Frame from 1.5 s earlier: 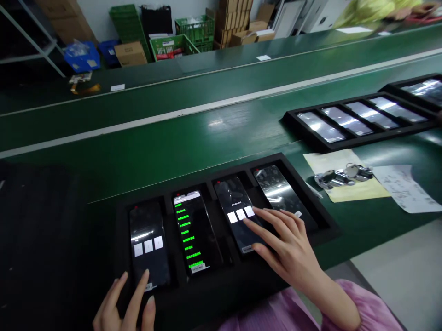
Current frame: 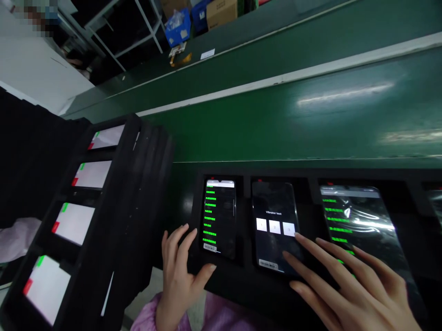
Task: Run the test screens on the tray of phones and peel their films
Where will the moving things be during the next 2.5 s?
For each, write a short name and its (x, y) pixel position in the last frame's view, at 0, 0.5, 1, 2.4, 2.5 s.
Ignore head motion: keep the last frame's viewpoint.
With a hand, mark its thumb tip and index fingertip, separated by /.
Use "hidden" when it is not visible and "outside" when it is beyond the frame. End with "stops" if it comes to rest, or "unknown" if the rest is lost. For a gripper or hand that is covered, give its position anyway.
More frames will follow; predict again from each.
left hand: (207, 256)/(195, 230) (214, 254)/(204, 226) (259, 288)/(241, 243) (297, 297)/(268, 248) (301, 298)/(272, 249)
right hand: (297, 278)/(286, 253) (296, 275)/(285, 253) (304, 278)/(291, 255) outside/(422, 286) outside/(419, 286)

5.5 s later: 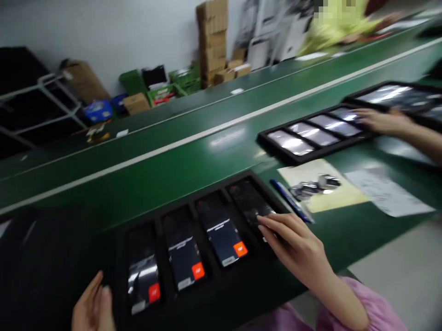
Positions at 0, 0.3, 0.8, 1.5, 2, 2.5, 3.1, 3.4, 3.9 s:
left hand: (107, 294)/(98, 283) (142, 294)/(136, 277) (131, 324)/(124, 305) (168, 296)/(167, 278) unknown
right hand: (264, 228)/(258, 219) (224, 259)/(215, 252) (237, 261)/(225, 257) (235, 263)/(227, 260) (224, 276)/(225, 260) (237, 280)/(230, 260) (232, 234)/(223, 231) (214, 221)/(209, 212) (208, 211)/(207, 211)

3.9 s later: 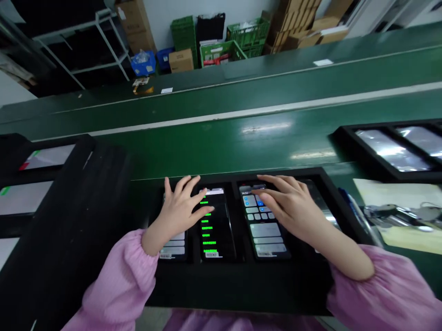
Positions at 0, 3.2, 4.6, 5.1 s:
black foam tray with three white-screen phones: (24, 207) (267, 229) (292, 218) (292, 218)
left hand: (208, 209)/(206, 194) (163, 209)/(161, 198) unknown
right hand: (263, 196)/(254, 195) (311, 200)/(302, 192) (240, 195)/(241, 193) (261, 233)/(259, 241)

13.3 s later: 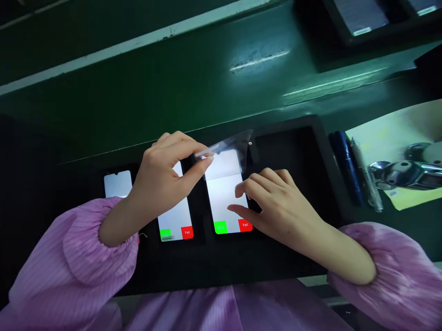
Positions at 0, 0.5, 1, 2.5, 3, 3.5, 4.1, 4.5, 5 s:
blue marker pen: (347, 167) (347, 167) (347, 167) hidden hidden (276, 243) (282, 280) (260, 187) (250, 194)
blue pen cap: (340, 147) (340, 147) (340, 147) hidden hidden hidden (216, 268) (235, 206) (227, 212)
clear protective screen film: (224, 150) (223, 157) (226, 160) (227, 193) stops
left hand: (208, 157)/(211, 157) (207, 158)/(211, 159) (208, 160)/(210, 161) (226, 261)/(227, 238) unknown
right hand: (232, 202)/(241, 200) (256, 207)/(257, 211) (367, 181)/(358, 161) unknown

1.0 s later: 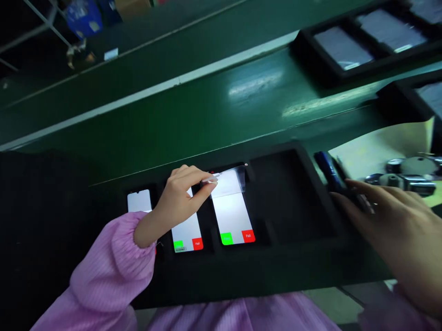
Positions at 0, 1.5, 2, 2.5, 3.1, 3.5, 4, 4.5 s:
blue marker pen: (335, 179) hidden hidden (277, 254) (284, 287) (261, 202) (253, 208) (273, 217)
blue pen cap: (325, 165) hidden hidden hidden (226, 283) (242, 220) (235, 226) (255, 240)
clear protective screen film: (228, 180) (231, 208) stops
left hand: (213, 182)/(215, 182) (231, 263)/(231, 245) unknown

